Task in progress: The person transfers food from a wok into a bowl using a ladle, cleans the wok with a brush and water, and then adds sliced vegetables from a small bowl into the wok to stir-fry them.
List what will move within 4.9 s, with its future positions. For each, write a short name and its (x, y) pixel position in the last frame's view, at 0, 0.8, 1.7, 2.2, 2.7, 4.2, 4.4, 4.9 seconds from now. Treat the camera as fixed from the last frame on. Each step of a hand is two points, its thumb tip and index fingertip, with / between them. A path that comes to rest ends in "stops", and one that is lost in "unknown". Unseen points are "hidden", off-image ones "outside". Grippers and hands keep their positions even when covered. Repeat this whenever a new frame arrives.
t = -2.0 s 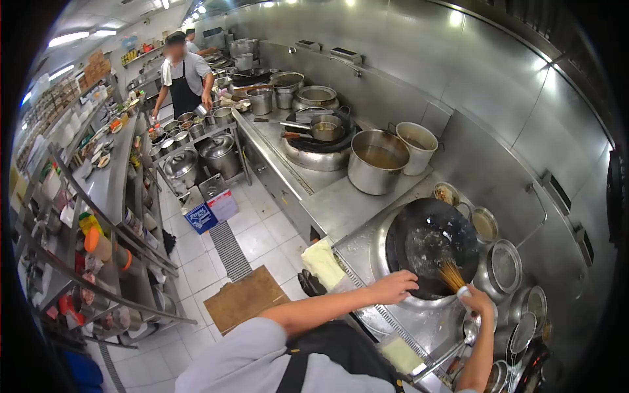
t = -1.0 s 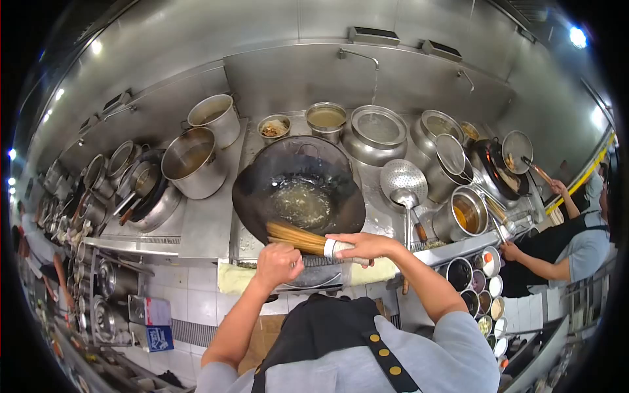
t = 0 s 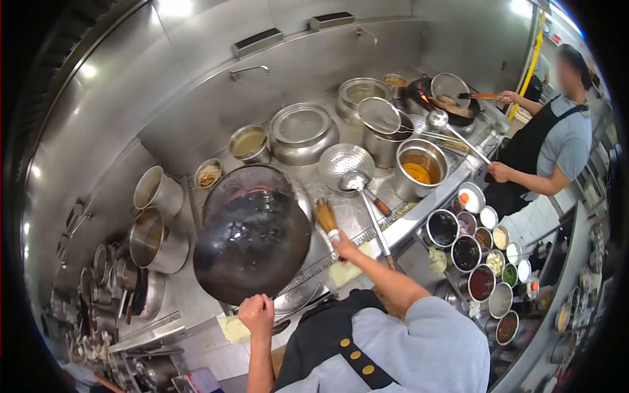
black wok: (252, 246) (246, 212) stops
bamboo wok brush: (329, 226) (337, 236) (337, 236) (337, 236) (337, 236) (244, 204) (233, 232) (224, 206)
long steel ladle: (370, 210) (347, 166) (304, 158) (300, 194) (358, 203) stops
left hand: (263, 293)/(261, 304) (271, 264)/(265, 262) (262, 295)/(254, 288) (273, 274)/(259, 257) (276, 275)/(262, 254) (255, 375)/(252, 372) (250, 375)/(246, 372) (240, 367)/(236, 363)
right hand: (331, 238)/(340, 226) (354, 209)/(356, 206) (328, 170)/(320, 171) (326, 239)/(325, 232) (358, 243)/(363, 224) (253, 220)/(245, 203) (244, 233)/(239, 216) (232, 227)/(232, 207)

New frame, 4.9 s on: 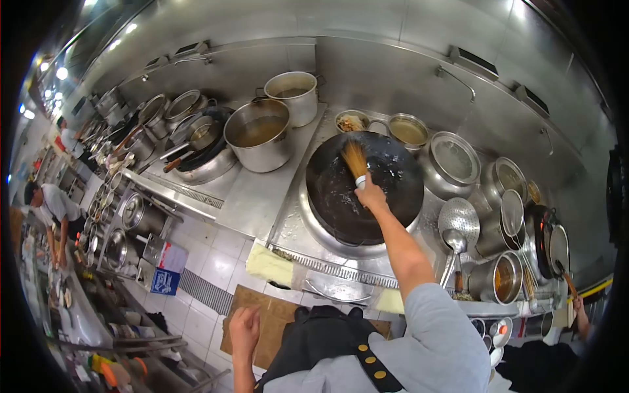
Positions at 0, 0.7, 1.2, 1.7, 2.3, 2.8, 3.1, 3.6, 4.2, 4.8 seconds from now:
black wok: (365, 188) (365, 188) (365, 188) (362, 188) (358, 213) (380, 208) (353, 228) (367, 188) (354, 202) (367, 203)
bamboo wok brush: (358, 167) (395, 187) (324, 191) (424, 217) (355, 271) (409, 226) (442, 224) (409, 284) (377, 223) (381, 195)
left hand: (255, 314)/(255, 308) (230, 322)/(230, 318) (282, 293)/(283, 287) (359, 253)/(355, 249) (335, 291)/(330, 291) (397, 248)/(384, 255) (345, 271)/(335, 278) (352, 250)/(350, 243) (306, 239)/(317, 252) (331, 234)/(335, 253)
right hand: (356, 192)/(367, 176) (396, 206)/(399, 185) (337, 218)/(344, 192) (434, 234)/(432, 205) (376, 300)/(372, 272) (420, 254)/(427, 233) (434, 245)/(446, 238) (405, 305)/(420, 294) (388, 274)/(402, 246) (372, 220)/(386, 208)

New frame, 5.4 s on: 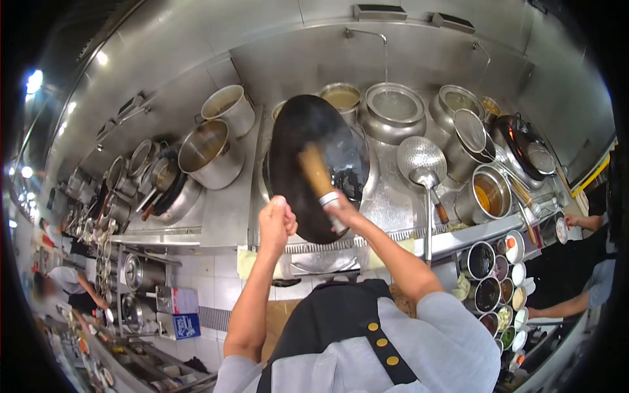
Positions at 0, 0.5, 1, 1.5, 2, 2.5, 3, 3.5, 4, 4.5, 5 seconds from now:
bamboo wok brush: (320, 183) (340, 195) (328, 208) (379, 197) (388, 218) stops
left hand: (279, 195)/(285, 213) (264, 178)/(271, 197) (263, 175)/(269, 194) (266, 214)/(276, 223) (308, 206)/(309, 202) (322, 258)/(323, 248) (319, 333)/(326, 331) (337, 347)/(343, 344) (369, 375)/(375, 371) (352, 359)/(355, 355) (357, 359)/(360, 355)
right hand: (325, 206)/(334, 186) (354, 227)/(360, 200) (356, 232)/(354, 206) (377, 211)/(390, 201) (394, 247)/(397, 235) (393, 357)/(394, 355) (375, 372)/(380, 369) outside outside outside outside

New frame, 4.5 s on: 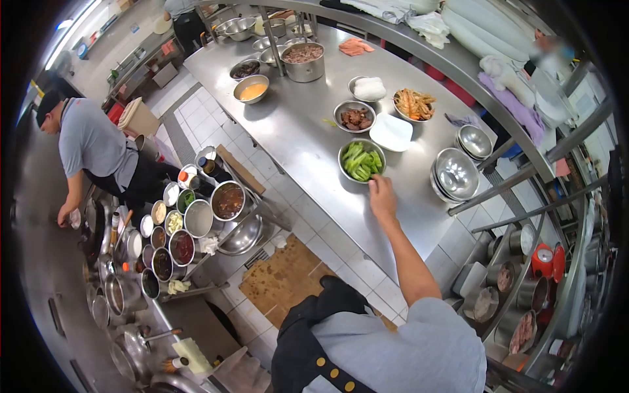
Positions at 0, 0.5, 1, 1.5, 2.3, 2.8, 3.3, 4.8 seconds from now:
long steel ladle: (154, 337) (154, 337) (154, 337) (154, 337) (154, 337) (138, 349) (123, 363) (120, 365)
small steel bowl: (362, 161) (372, 178) (357, 184) (244, 339) outside outside outside outside
sliced green vegetables: (362, 162) (366, 175) (357, 185) (244, 341) outside outside outside outside
left hand: (281, 343)/(279, 340) (275, 342)/(274, 339) (279, 346)/(277, 343) (234, 359)/(237, 357) outside outside outside outside
right hand: (368, 183)/(375, 170) (359, 185)/(367, 163) (375, 184)/(379, 170) (234, 325)/(222, 320) (172, 340)/(159, 335) (147, 355)/(147, 351) (123, 366)/(124, 366) (134, 366)/(128, 360)

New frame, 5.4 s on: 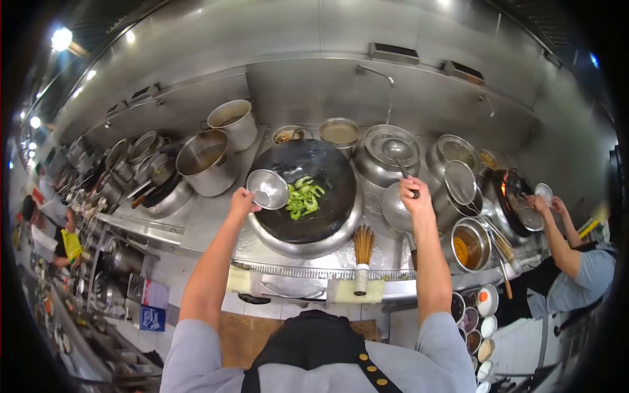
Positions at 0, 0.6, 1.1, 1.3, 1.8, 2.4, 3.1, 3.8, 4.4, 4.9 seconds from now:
long steel ladle: (401, 166) (353, 192) (405, 163) (398, 164) (373, 185) (398, 227) (399, 256) stops
small steel bowl: (267, 190) (315, 187) (288, 197) (301, 208) (302, 194) (266, 178) (198, 342) outside hidden hidden
left hand: (254, 190)/(249, 193) (304, 179)/(304, 176) (277, 201)/(274, 203) (288, 212)/(284, 213) (286, 191)/(283, 192) (257, 181)/(257, 177) (199, 359)/(198, 361) outside unknown
right hand: (409, 174)/(409, 178) (365, 227)/(361, 223) (402, 188)/(404, 185) (399, 176)/(399, 178) (390, 206)/(383, 204) (377, 272)/(394, 261) (305, 280)/(293, 264) (309, 370)/(301, 370) outside/(265, 391) (309, 375)/(302, 370)

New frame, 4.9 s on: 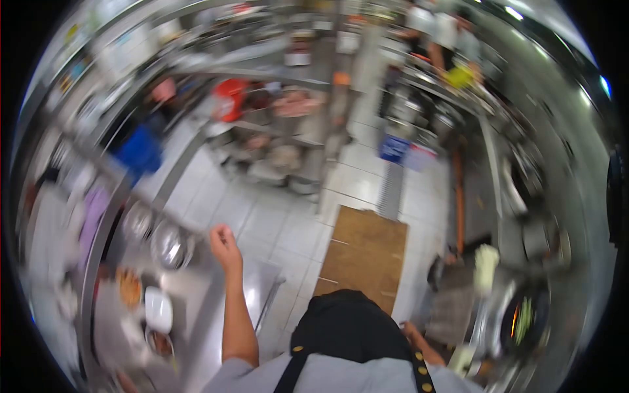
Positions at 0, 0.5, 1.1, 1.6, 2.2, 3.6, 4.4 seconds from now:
left hand: (228, 231)/(225, 227) (289, 255)/(284, 257) (329, 264)/(329, 264) (350, 230)/(351, 230) (385, 224)/(380, 227) (416, 246)/(407, 246) (411, 235)/(405, 236)
right hand: (397, 327)/(399, 320) (394, 314)/(394, 312) (427, 279)/(426, 274) (424, 291)/(425, 287) (396, 328)/(394, 327) (408, 334)/(406, 335) (439, 314)/(440, 314)

